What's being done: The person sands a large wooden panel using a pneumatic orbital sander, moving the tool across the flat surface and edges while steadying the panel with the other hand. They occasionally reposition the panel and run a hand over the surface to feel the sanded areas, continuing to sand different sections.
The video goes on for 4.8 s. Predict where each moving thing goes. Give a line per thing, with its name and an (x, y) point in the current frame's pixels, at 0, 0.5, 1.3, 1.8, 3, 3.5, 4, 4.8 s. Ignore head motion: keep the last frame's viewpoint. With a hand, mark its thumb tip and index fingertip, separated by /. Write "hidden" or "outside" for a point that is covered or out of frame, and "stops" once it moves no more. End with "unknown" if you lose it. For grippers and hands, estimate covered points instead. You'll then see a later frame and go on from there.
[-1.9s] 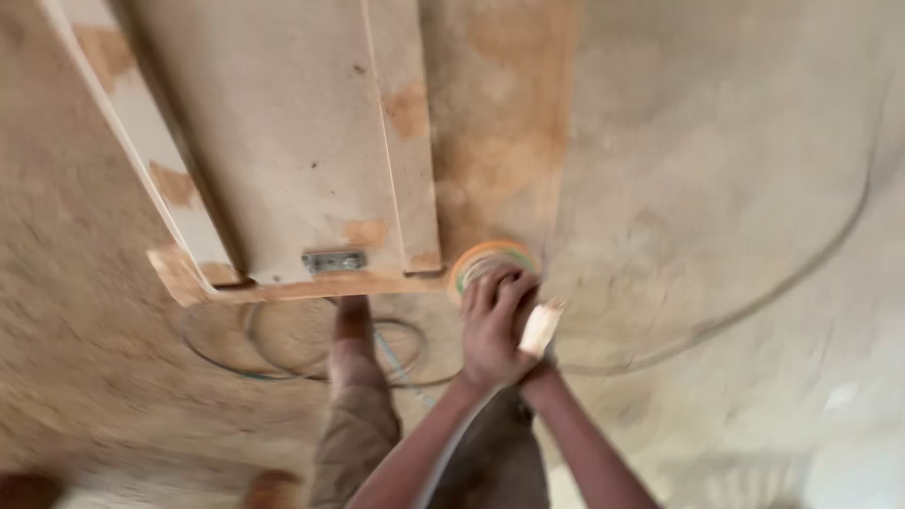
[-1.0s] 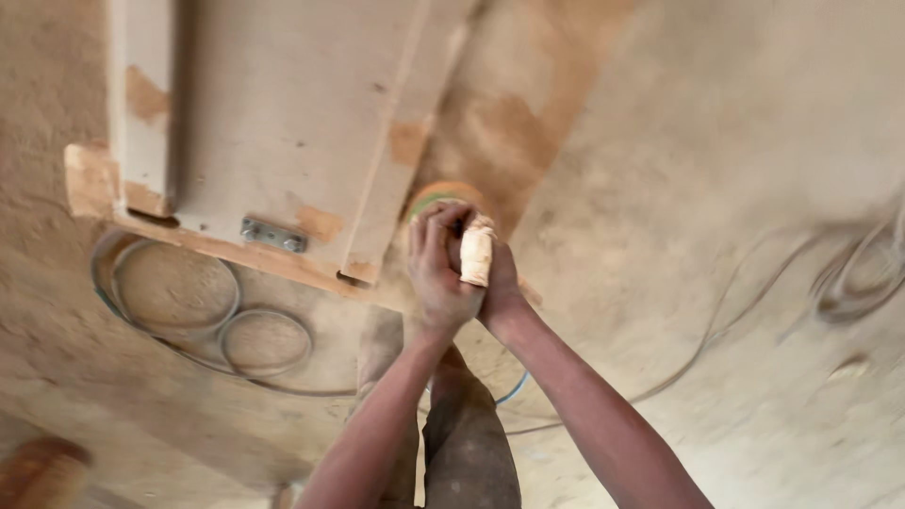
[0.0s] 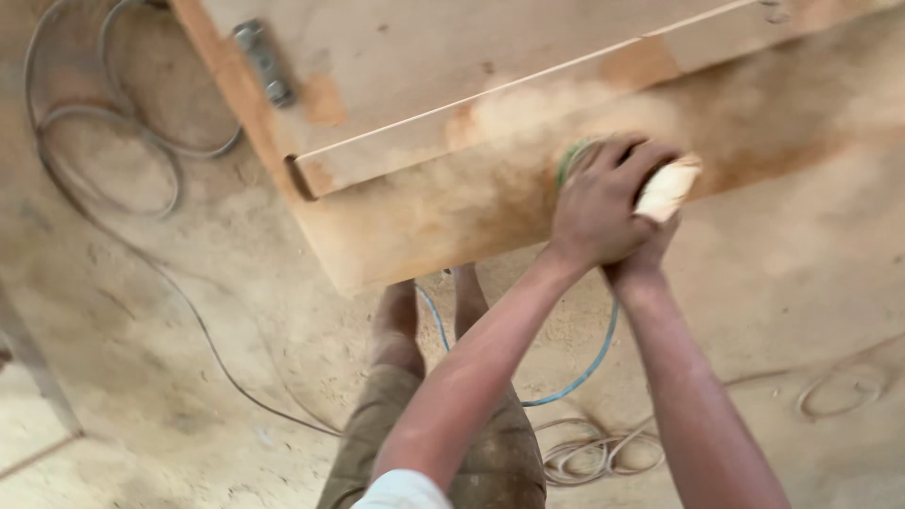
pneumatic orbital sander with orange pad: (622, 181) (398, 249) (507, 269) (503, 256) (613, 204) (539, 229) (483, 245) (537, 244)
left hand: (662, 196)/(668, 151) (390, 257)/(385, 225) (538, 300)/(524, 266) (535, 289)/(521, 246) (655, 221)/(645, 193) (568, 243)/(554, 222) (491, 253)/(487, 238) (555, 240)/(545, 229)
right hand: (660, 193)/(616, 168) (402, 261)/(401, 224) (548, 286)/(518, 277) (517, 293)/(520, 263) (570, 243)/(602, 199) (514, 268)/(538, 219) (483, 284)/(485, 244) (539, 281)/(540, 232)

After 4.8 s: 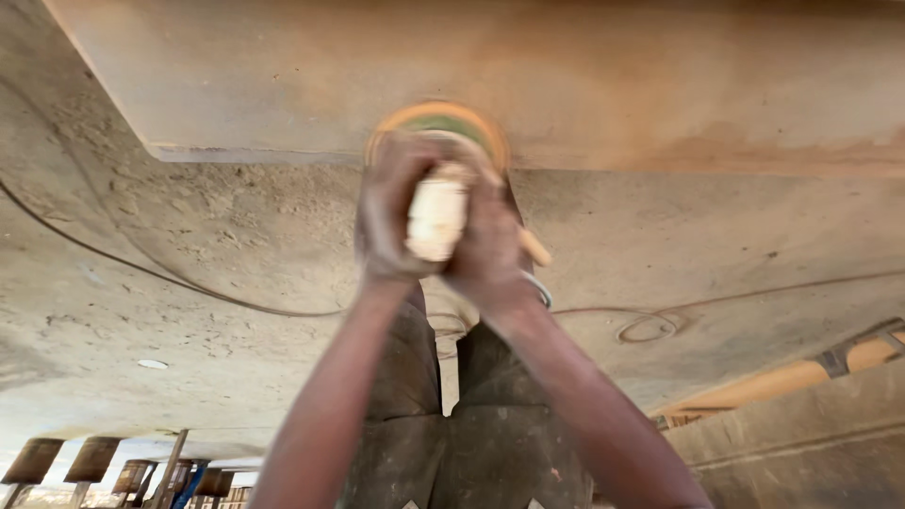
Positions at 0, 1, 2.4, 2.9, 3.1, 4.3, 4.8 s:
pneumatic orbital sander with orange pad: (440, 177) (398, 191) (390, 210) (620, 175) (669, 142) (617, 117) (896, 132)
left hand: (459, 189)/(454, 164) (414, 200)/(407, 168) (368, 254)/(391, 199) (676, 209)/(662, 163) (714, 177)/(711, 121) (714, 159)/(653, 98) outside
right hand: (431, 215)/(451, 160) (408, 221)/(425, 167) (400, 248)/(403, 188) (570, 227)/(616, 182) (587, 202)/(632, 158) (535, 169)/(548, 101) (784, 144)/(893, 114)

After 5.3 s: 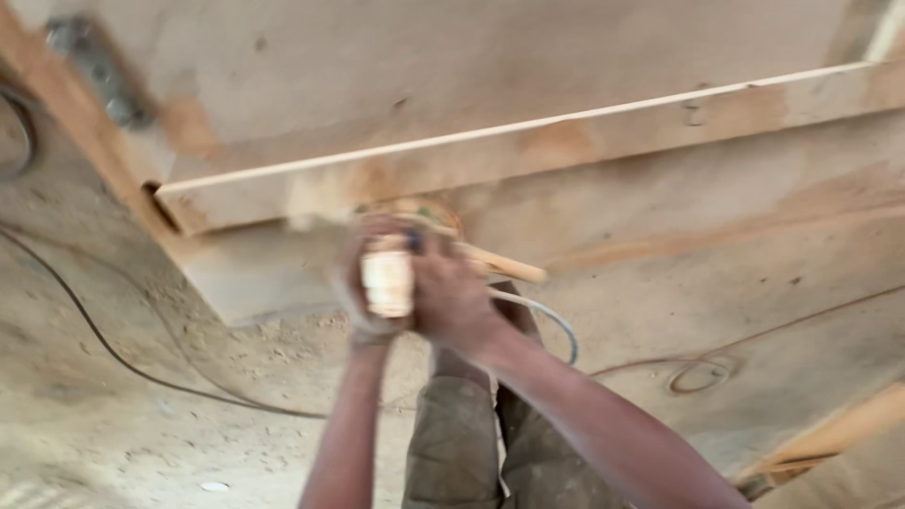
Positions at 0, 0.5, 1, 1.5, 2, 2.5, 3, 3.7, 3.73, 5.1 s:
pneumatic orbital sander with orange pad: (404, 250) (174, 248) (499, 202) (347, 268) (733, 185) outside (441, 245) (734, 236) (756, 231) (699, 206)
left hand: (409, 277)/(397, 234) (127, 315)/(151, 246) (506, 208)/(474, 174) (347, 272)/(318, 251) (787, 196)/(769, 163) outside (470, 271)/(449, 233) (833, 267)/(761, 217) (861, 266)/(787, 217) (719, 224)/(686, 206)
right hand: (413, 289)/(410, 253) (219, 282)/(155, 244) (535, 250)/(526, 202) (340, 292)/(313, 266) (678, 241)/(705, 192) (833, 182)/(896, 156) (405, 283)/(398, 247) (661, 269)/(687, 219) (679, 264)/(710, 216) (685, 222)/(672, 200)

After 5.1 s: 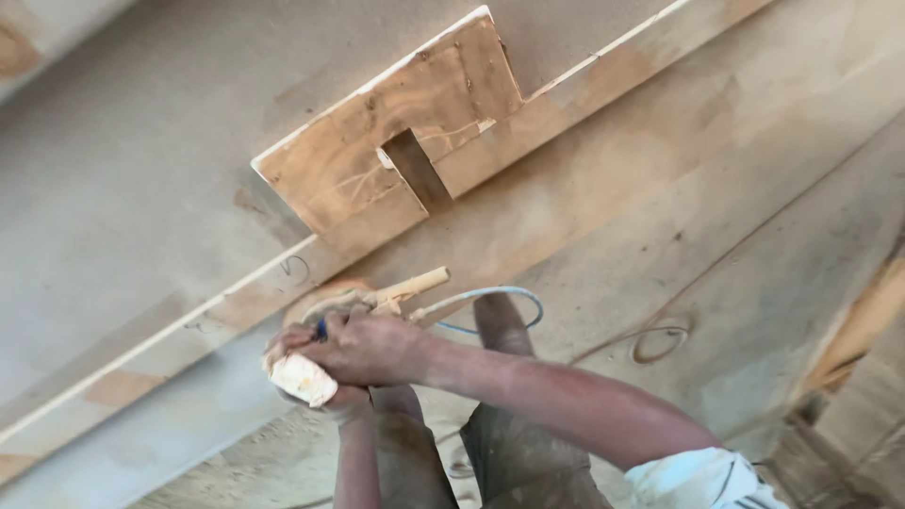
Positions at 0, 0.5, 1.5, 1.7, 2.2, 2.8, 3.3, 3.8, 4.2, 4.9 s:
pneumatic orbital sander with orange pad: (328, 334) (585, 178) (458, 235) (350, 309) (441, 319) (682, 127) (480, 279) (283, 396) (306, 395) (512, 252)
left hand: (317, 362)/(310, 342) (628, 182)/(589, 160) (478, 243)/(467, 211) (321, 352)/(333, 286) (442, 335)/(439, 305) (741, 120)/(728, 78) (495, 287)/(472, 262) (249, 459)/(268, 395) (266, 465)/(291, 385) (536, 253)/(513, 228)
right hand: (324, 350)/(307, 336) (564, 212)/(546, 183) (468, 281)/(459, 241) (373, 342)/(347, 288) (459, 354)/(433, 315) (658, 180)/(663, 155) (508, 318)/(489, 291) (298, 411)/(267, 382) (332, 411)/(294, 386) (524, 305)/(516, 271)

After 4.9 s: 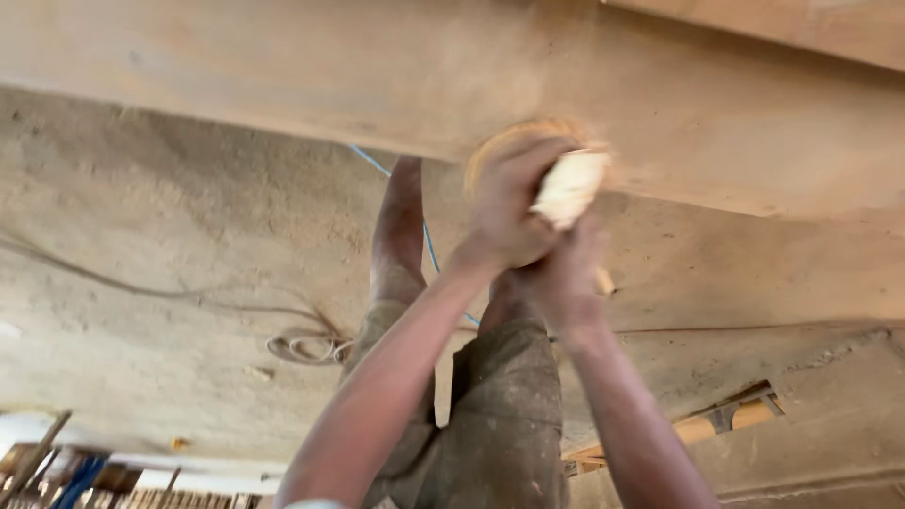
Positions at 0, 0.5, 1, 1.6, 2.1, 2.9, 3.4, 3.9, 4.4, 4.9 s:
pneumatic orbital sander with orange pad: (546, 177) (759, 183) (382, 142) (476, 110) (612, 114) outside (632, 143) (722, 234) outside (662, 218)
left hand: (576, 194)/(579, 148) (810, 224)/(847, 182) (366, 139)/(374, 111) (455, 116)/(463, 52) (633, 117)/(651, 80) outside (670, 179)/(669, 90) (754, 247)/(749, 207) outside (695, 216)/(660, 191)
right hand: (503, 241)/(528, 201) (684, 222)/(778, 184) (372, 212)/(382, 155) (445, 158)/(473, 72) (547, 153)/(594, 70) (880, 195)/outside (562, 169)/(612, 107) (669, 262)/(712, 223) (852, 290)/(899, 267) (633, 239)/(652, 202)

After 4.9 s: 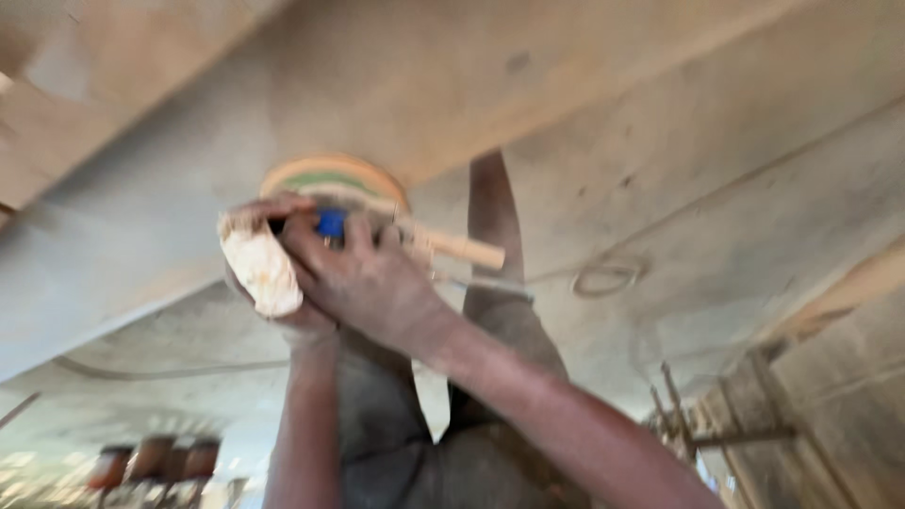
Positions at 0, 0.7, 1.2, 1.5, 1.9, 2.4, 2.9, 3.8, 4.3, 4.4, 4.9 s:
pneumatic orbital sander with orange pad: (317, 226) (464, 69) outside (687, 18) (330, 186) (266, 262) (362, 149) outside (272, 178) (341, 157) (605, 20)
left hand: (275, 240)/(285, 210) (499, 97)/(466, 42) outside (744, 40)/outside (286, 209)/(254, 167) (217, 300)/(231, 257) (313, 167)/(315, 129) outside (192, 199)/(226, 172) (252, 182)/(278, 139) (561, 36)/outside
right hand: (327, 251)/(305, 214) (413, 131)/(457, 43) (720, 27)/outside (600, 99)/(663, 50) (319, 210)/(300, 176) (266, 289)/(252, 255) (370, 196)/(353, 136) outside (255, 204)/(233, 161) (353, 196)/(318, 137) (597, 96)/outside

